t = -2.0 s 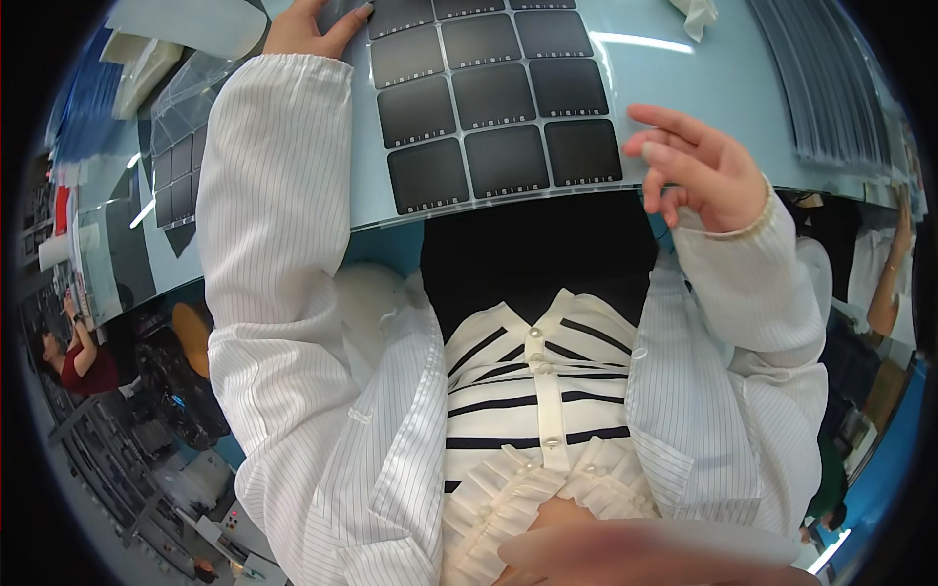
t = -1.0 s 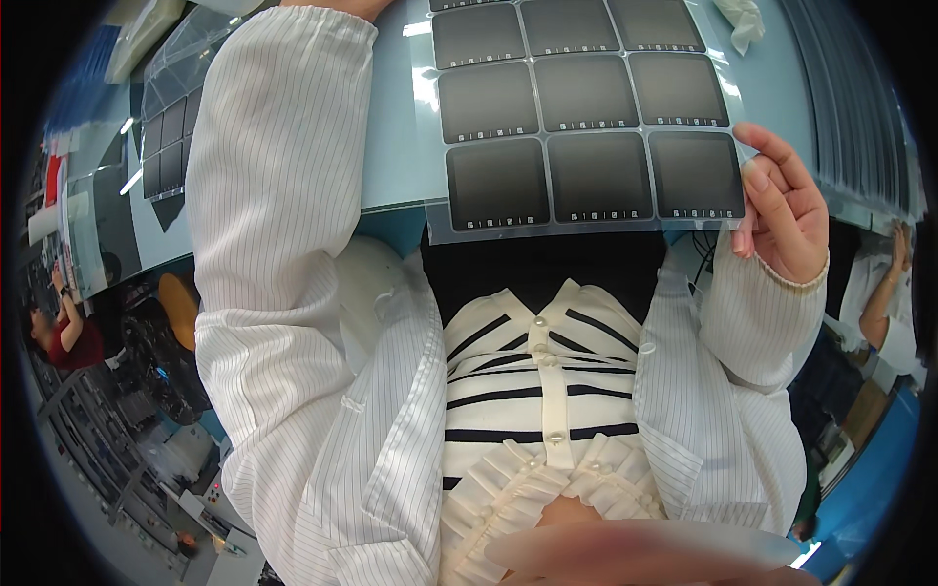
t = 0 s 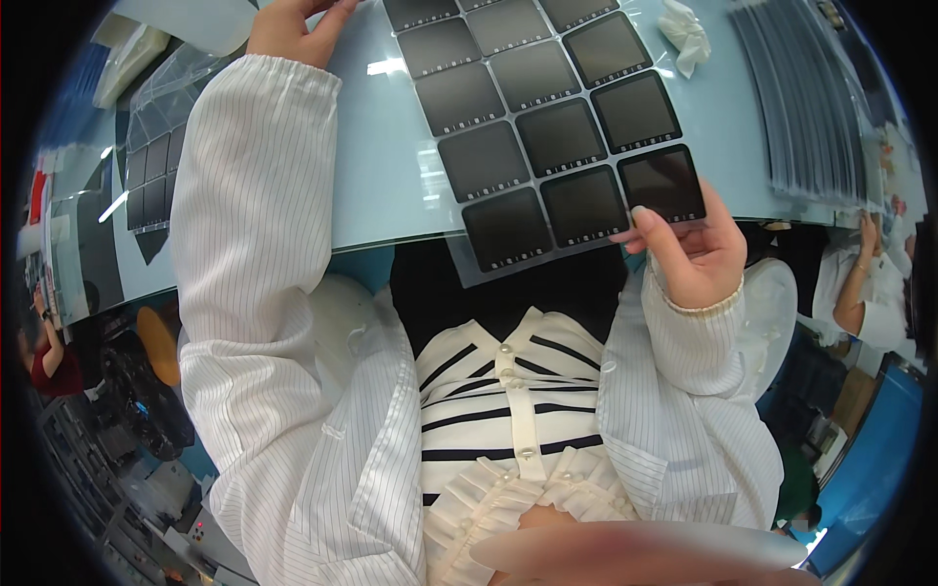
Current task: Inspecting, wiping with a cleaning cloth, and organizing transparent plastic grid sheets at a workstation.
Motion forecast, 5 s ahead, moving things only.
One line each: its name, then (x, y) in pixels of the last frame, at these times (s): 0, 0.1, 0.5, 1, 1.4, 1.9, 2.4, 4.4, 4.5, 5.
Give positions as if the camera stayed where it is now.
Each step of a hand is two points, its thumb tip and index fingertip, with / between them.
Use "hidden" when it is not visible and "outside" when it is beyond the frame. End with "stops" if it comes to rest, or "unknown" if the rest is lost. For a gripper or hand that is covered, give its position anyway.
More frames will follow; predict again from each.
clear sheet with grid of dark panels: (533, 76) (541, 74) (572, 69) (891, 153) (864, 115) (854, 108) hidden hidden hidden hidden
clear sheet with grid of dark panels: hidden hidden hidden hidden hidden hidden hidden (470, 34) (475, 40) (520, 150)
left hand: outside (340, 1)/outside (341, 2)/outside (345, 10)/outside (350, 15)/(365, 2) (351, 17)/(368, 3) (358, 15)/(370, 4) outside outside (430, 36)/(451, 8)
right hand: (645, 215)/(655, 165) (664, 213)/(679, 160) (711, 197)/(724, 154) (908, 235)/(913, 238) (891, 200)/(893, 199) (890, 190)/(880, 198) unknown

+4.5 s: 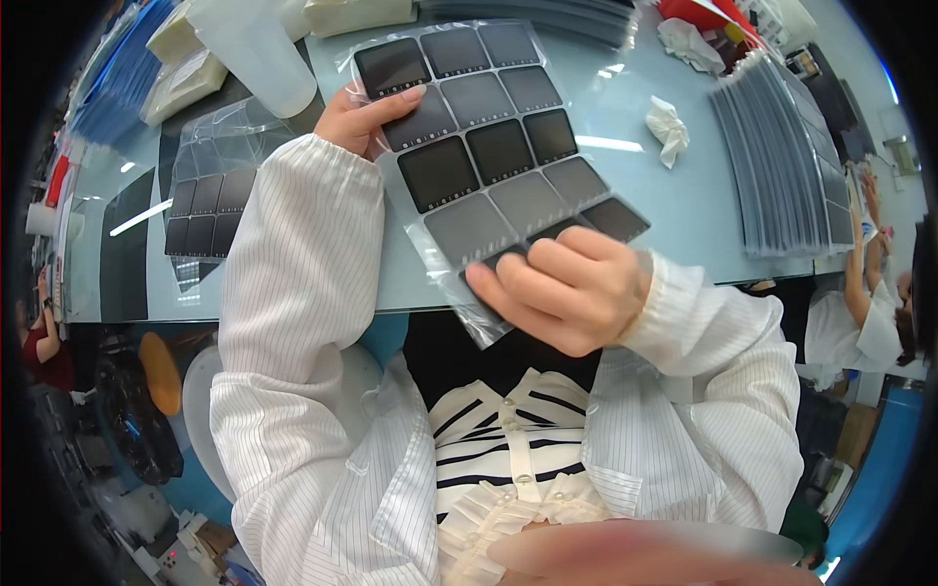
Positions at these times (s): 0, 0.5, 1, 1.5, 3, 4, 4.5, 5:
clear sheet with grid of dark panels: (500, 151) (526, 236) (545, 231) (547, 219) (541, 224) stops
left hand: (407, 84)/(420, 69) (468, 144)/(480, 116) (421, 115)/(439, 114) (410, 112)/(417, 111) (401, 111)/(405, 112) stops
right hand: (513, 292)/(491, 264) (622, 193)/(608, 169) (625, 218)/(642, 226) (636, 213)/(662, 223) (637, 226)/(658, 231) stops

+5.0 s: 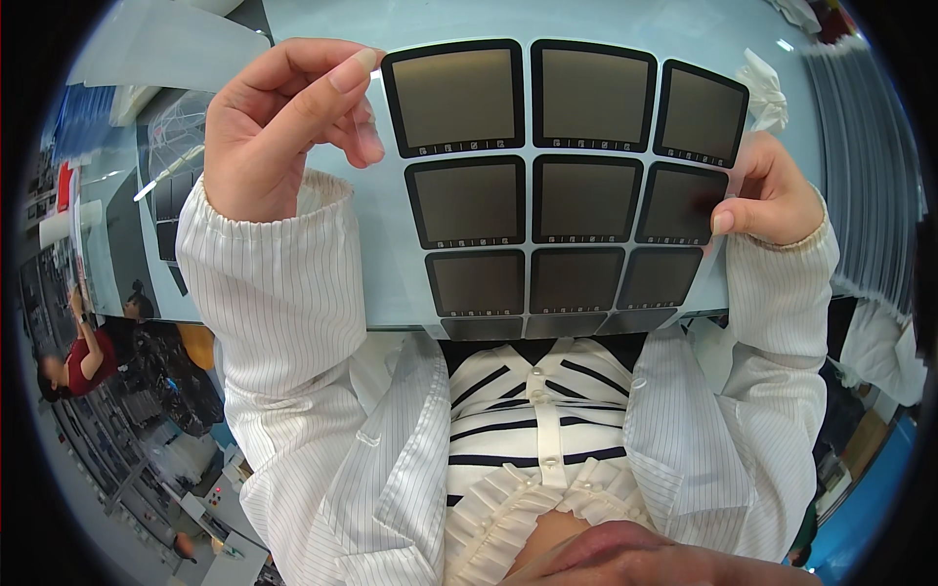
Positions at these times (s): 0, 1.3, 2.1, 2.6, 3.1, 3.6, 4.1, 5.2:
clear sheet with grid of dark panels: (579, 229) (577, 231) (578, 234) (574, 235) (571, 237) (567, 232) (570, 233) (601, 207)
left hand: (348, 76)/(370, 63) (350, 79)/(369, 69) (343, 79)/(359, 75) (334, 81)/(351, 79) (332, 80)/(346, 77) (323, 78)/(339, 72) (322, 80)/(342, 72) (436, 202)/(423, 233)
right hand: (711, 226)/(738, 223) (710, 231)/(726, 229) (711, 239)/(720, 238) (706, 247)/(716, 244) (703, 238)/(706, 241) (700, 224)/(704, 233) (704, 222)/(707, 233) (764, 119)/(737, 92)

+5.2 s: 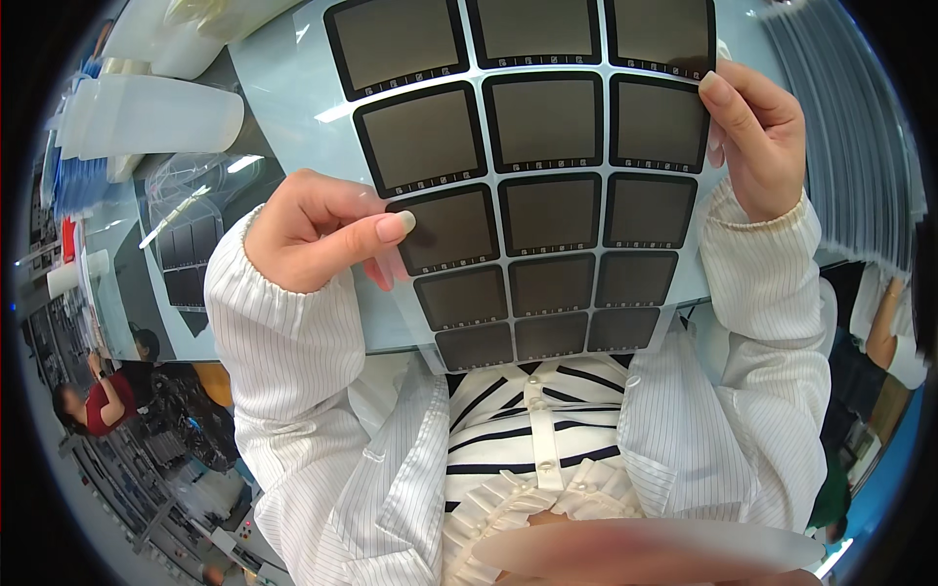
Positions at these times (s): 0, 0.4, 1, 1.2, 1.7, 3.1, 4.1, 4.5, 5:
clear sheet with grid of dark panels: (550, 211) (549, 214) (540, 241) (536, 250) (513, 288) (526, 170) (553, 126) (565, 126) (582, 73)
left hand: (395, 229)/(392, 259) (390, 231)/(387, 261) (398, 286)/(383, 299) (401, 301)/(384, 306) (389, 345)/(376, 323) (349, 220)/(330, 245) (333, 209)/(349, 210) (350, 210)/(370, 217) (357, 208)/(372, 210)
right hand: (713, 89)/(683, 67) (721, 98)/(694, 76) (694, 121)/(695, 137) (683, 137)/(697, 156) (645, 190)/(681, 194) outside/(670, 12) outside outside unknown

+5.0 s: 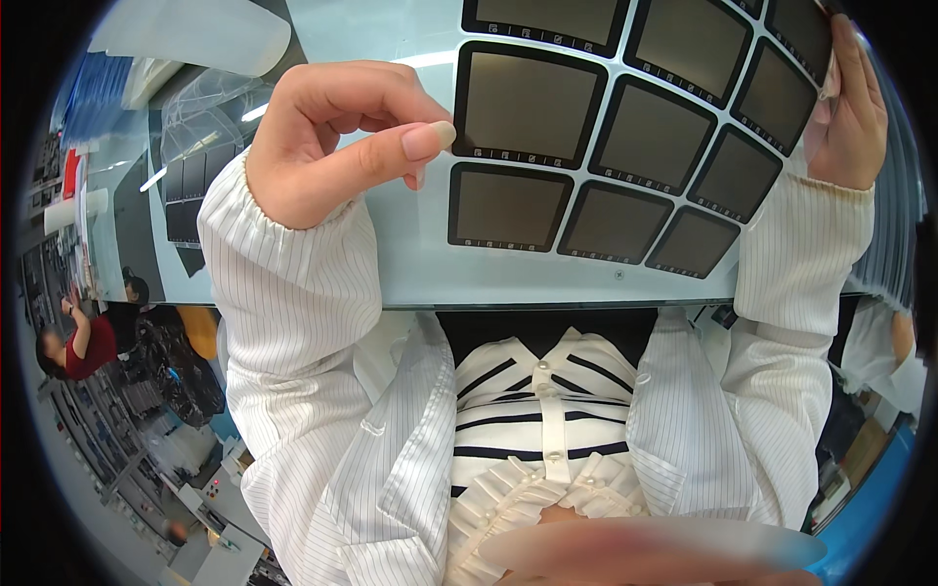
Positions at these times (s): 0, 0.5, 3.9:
clear sheet with grid of dark panels: (674, 70) (672, 76) (685, 89)
left hand: (426, 148)/(436, 156) (412, 128)/(419, 146) (449, 171)/(476, 35)

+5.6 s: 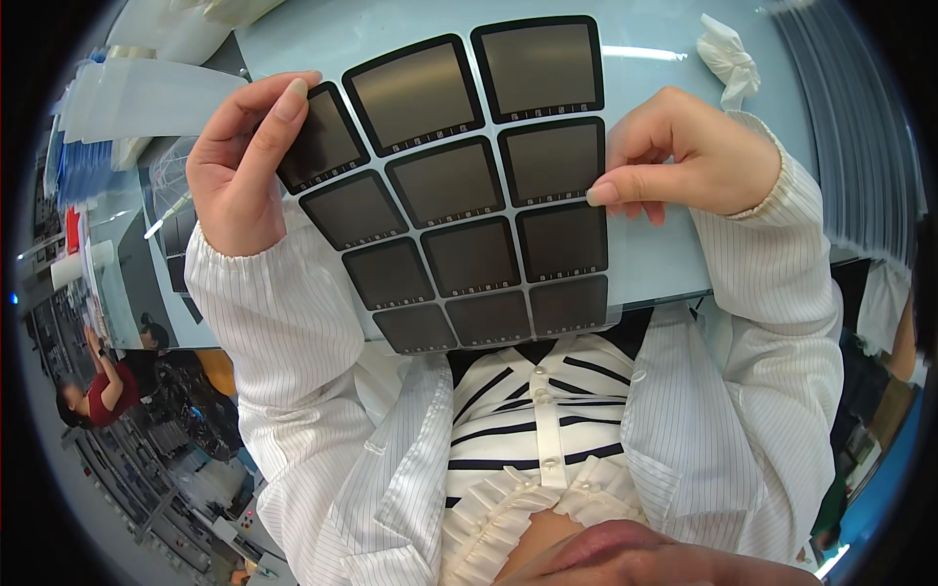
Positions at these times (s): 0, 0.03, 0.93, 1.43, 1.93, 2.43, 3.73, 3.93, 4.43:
clear sheet with grid of dark panels: (466, 242) (466, 240) (487, 180) (483, 213) (482, 213) (497, 202) (481, 137) (479, 131) (493, 116)
small dark rectangular panel: hidden hidden (535, 84) (531, 136) (534, 135) (508, 95) (273, 38) (177, 173) hidden
left hand: (291, 101)/(298, 76) (290, 99)/(296, 73) (497, 267)/(497, 222) (490, 122)/(492, 141) (537, 102)/(513, 130) (479, 71)/(476, 107) (256, 53)/(291, 59) (145, 216)/(175, 200) (217, 340)/(232, 334)
right hand: (600, 202)/(626, 213) (600, 197)/(627, 210) (574, 92)/(614, 130) (535, 146)/(551, 154) (558, 137)/(560, 138) (609, 86)/(612, 88) (559, 29)/(544, 16) (570, 18)/(561, 5) outside

